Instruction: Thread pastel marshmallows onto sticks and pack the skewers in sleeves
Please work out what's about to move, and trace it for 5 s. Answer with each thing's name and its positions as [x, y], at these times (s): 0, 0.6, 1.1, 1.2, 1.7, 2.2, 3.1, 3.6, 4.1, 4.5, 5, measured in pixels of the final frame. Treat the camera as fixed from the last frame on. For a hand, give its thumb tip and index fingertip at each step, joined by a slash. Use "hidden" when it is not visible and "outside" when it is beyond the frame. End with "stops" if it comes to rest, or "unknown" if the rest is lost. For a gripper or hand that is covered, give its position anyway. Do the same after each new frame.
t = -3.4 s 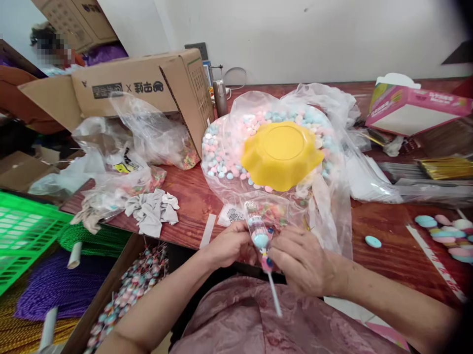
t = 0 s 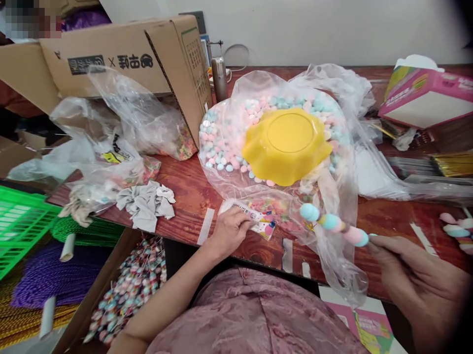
blue-tipped marshmallow skewer: [334, 224] [301, 223] [290, 237] [283, 235] [274, 239] [277, 242] [274, 236] [261, 242] [262, 242] [254, 261] [263, 287]
clear printed sleeve: [253, 217] [252, 217] [254, 223] [254, 223] [254, 234] [257, 238] [254, 234] [254, 238] [256, 237] [247, 253] [253, 272]
left hand: [252, 220]/[252, 226] [253, 225]/[251, 227] [257, 231]/[255, 234] [257, 232]/[255, 236] [259, 239]/[251, 235] [265, 254]/[256, 242] [264, 248]/[254, 239] [258, 242]/[256, 240] [280, 252]/[275, 234] [267, 239]/[261, 249] [275, 252]/[265, 264]
right hand: [369, 246]/[364, 239] [336, 235]/[332, 235] [329, 246]/[316, 243] [327, 245]/[312, 243] [319, 249]/[301, 245] [308, 235]/[296, 238] [301, 231]/[292, 237] [275, 243]/[269, 244] [281, 232]/[279, 242] [284, 229]/[276, 236] [282, 243]/[270, 245]

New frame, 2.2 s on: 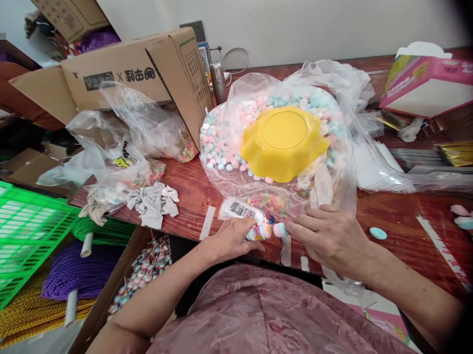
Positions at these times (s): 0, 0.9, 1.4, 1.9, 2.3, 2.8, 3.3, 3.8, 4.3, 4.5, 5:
blue-tipped marshmallow skewer: [265, 231] [261, 226] [253, 233] [253, 232] [244, 247] [249, 264] [236, 269] [253, 255] [254, 248] [258, 241] [249, 240]
clear printed sleeve: [255, 233] [252, 229] [252, 233] [252, 232] [244, 247] [249, 264] [236, 269] [256, 253] [254, 248] [258, 241] [249, 240]
gold twist tie: hidden hidden hidden hidden hidden hidden hidden hidden [313, 227] [294, 231] [260, 224]
left hand: [263, 248]/[254, 237] [262, 243]/[252, 234] [256, 237]/[254, 235] [274, 244]/[271, 228] [261, 232]/[258, 243] [268, 244]/[261, 257] [263, 257]/[250, 265] [266, 247]/[268, 257] [275, 231]/[271, 238] [279, 233]/[275, 242] [269, 233]/[264, 244]
right hand: [299, 227]/[289, 230] [294, 223]/[286, 230] [272, 237]/[266, 239] [276, 225]/[275, 235] [279, 223]/[271, 230] [276, 236]/[265, 238] [269, 257]/[255, 254] [289, 239]/[288, 252] [323, 234]/[317, 234] [305, 243]/[292, 235] [273, 234]/[257, 227]

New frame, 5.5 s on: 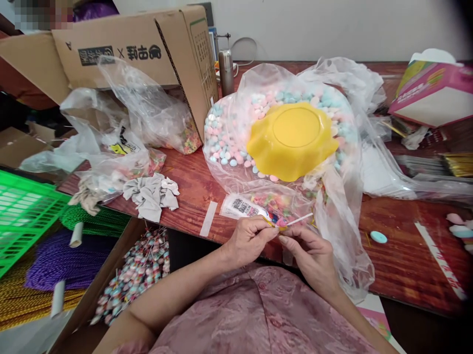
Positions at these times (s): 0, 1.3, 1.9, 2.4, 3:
blue-tipped marshmallow skewer: [259, 237] [260, 260] [275, 263] hidden hidden
clear printed sleeve: [259, 237] [260, 260] [275, 263] hidden hidden
pink-tipped marshmallow skewer: [461, 230] [461, 230] [461, 230] [461, 230] outside
gold twist tie: [275, 226] [278, 282] [265, 225] hidden hidden
left hand: [278, 229]/[270, 245] [255, 269]/[250, 260] [261, 208]/[257, 172] unknown
right hand: [282, 236]/[284, 242] [286, 280]/[283, 277] [268, 238]/[272, 248] [278, 258]/[260, 250] outside

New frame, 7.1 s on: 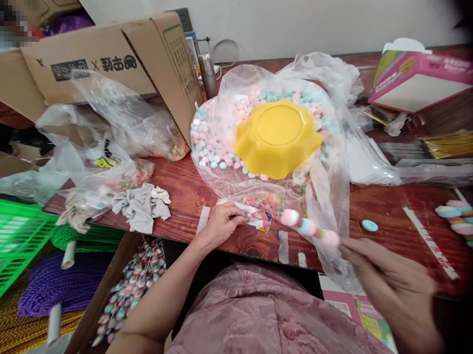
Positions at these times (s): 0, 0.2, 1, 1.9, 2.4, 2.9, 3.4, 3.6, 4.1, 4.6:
pink-tipped marshmallow skewer: hidden [285, 224] [273, 212] [304, 214] [293, 236] [296, 238] [292, 238] [294, 240] [298, 241] [307, 245]
left hand: [247, 217]/[248, 221] [247, 219]/[249, 222] [250, 221]/[252, 225] [253, 225]/[253, 226] [255, 225]/[254, 227] [256, 225]/[255, 228] [258, 227]/[257, 230] stops

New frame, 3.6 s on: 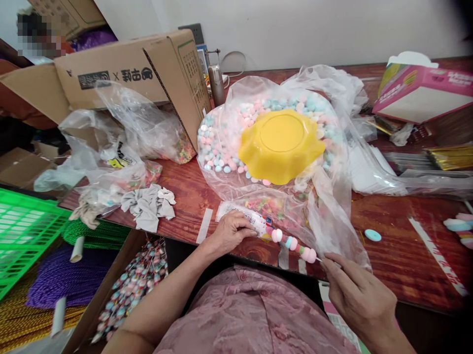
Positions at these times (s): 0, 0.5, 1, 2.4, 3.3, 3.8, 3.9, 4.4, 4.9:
pink-tipped marshmallow skewer: [293, 245] [297, 247] [306, 250] [295, 247] [289, 247] [277, 241] [274, 239] [266, 238] [269, 237]
clear printed sleeve: [249, 219] [250, 219] [251, 219] [251, 218] [253, 221] [256, 225] stops
left hand: [257, 232]/[256, 235] [257, 233]/[257, 237] [257, 232]/[257, 236] [256, 231]/[255, 234] [259, 235]/[258, 240] [262, 245]/[263, 225] [262, 241]/[260, 230] [247, 231]/[249, 232] [250, 235]/[254, 235]
right hand: [330, 268]/[319, 262] [332, 270]/[325, 265] [346, 277]/[340, 272] [332, 268]/[325, 264] [331, 270]/[317, 264] [315, 257]/[302, 252] [314, 257]/[299, 251] [305, 256]/[287, 249] [304, 248]/[290, 245]

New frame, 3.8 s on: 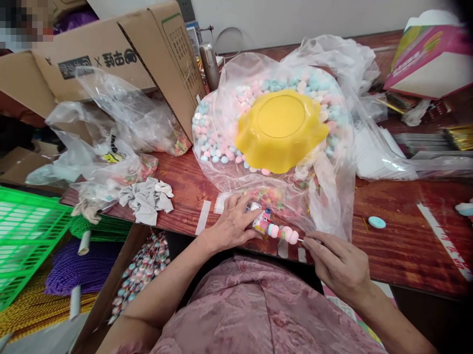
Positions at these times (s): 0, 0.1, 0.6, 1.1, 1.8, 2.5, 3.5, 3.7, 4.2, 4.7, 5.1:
pink-tipped marshmallow skewer: [276, 231] [272, 229] [264, 229] [268, 228] [265, 216] [258, 219] [239, 219] [242, 211] [234, 211] [233, 220] [230, 227]
clear printed sleeve: [255, 216] [255, 216] [253, 219] [253, 218] [253, 215] [252, 219] [240, 219] [239, 215] [233, 212] [233, 221] [228, 231]
left hand: [261, 236]/[262, 216] [260, 232]/[259, 220] [246, 222]/[248, 223] [248, 226]/[253, 226] [240, 218]/[245, 199] [245, 226]/[252, 216] [238, 234]/[242, 193] [228, 223]/[227, 187] [209, 207]/[217, 190] [216, 224]/[219, 221] [217, 269]/[211, 246]
right hand: [315, 246]/[301, 242] [314, 247]/[298, 241] [304, 246]/[285, 240] [304, 239]/[289, 236] [298, 229]/[288, 231] [291, 226]/[279, 223] [260, 222]/[257, 228] [259, 218]/[262, 227] [250, 222]/[257, 230] [260, 224]/[247, 225] [267, 224]/[252, 224]

